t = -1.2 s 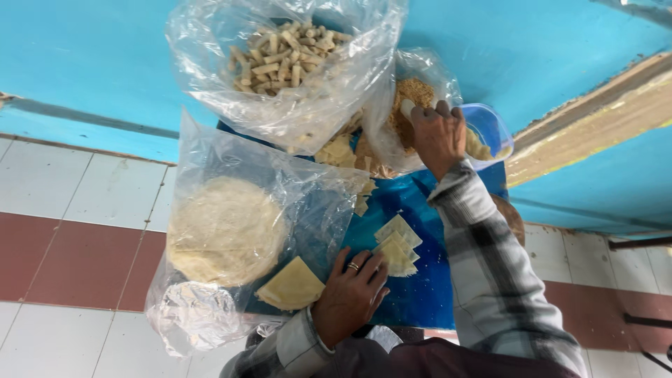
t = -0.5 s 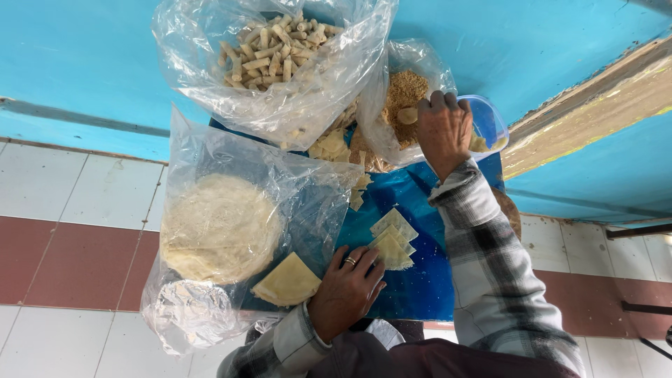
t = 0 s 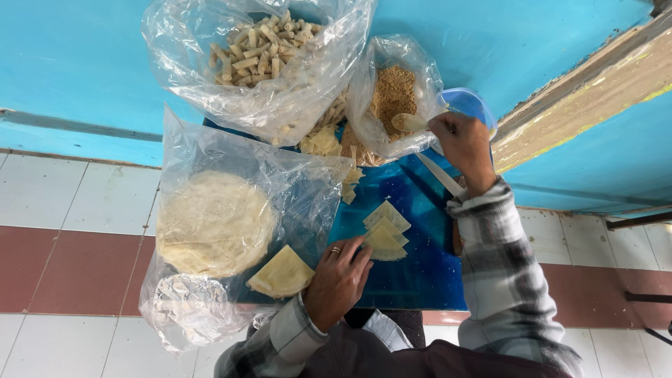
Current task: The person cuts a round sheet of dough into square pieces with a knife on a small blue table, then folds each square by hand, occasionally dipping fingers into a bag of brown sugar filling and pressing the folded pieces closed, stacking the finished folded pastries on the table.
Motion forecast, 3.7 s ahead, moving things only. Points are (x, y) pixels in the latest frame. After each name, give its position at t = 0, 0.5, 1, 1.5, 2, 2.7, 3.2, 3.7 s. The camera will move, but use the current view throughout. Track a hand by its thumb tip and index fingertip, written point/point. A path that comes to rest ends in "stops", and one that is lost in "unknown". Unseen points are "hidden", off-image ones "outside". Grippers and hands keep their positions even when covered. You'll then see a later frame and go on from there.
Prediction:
small translucent plastic spoon: (415, 124) (402, 238) (398, 242) (413, 222) (398, 113) (404, 121) stops
left hand: (372, 265)/(369, 248) (373, 247)/(372, 227) (379, 244)/(373, 215) (363, 255)/(355, 244) (364, 249)/(356, 243) (370, 252)/(369, 247) (370, 260)/(376, 249) (369, 244)/(371, 239)
right hand: (434, 123)/(434, 121) (419, 235)/(418, 229) (412, 244)/(410, 236) (433, 221)/(431, 215) (401, 122)/(406, 104) (395, 258)/(401, 252) (386, 267)/(389, 249) (380, 248)/(381, 240)

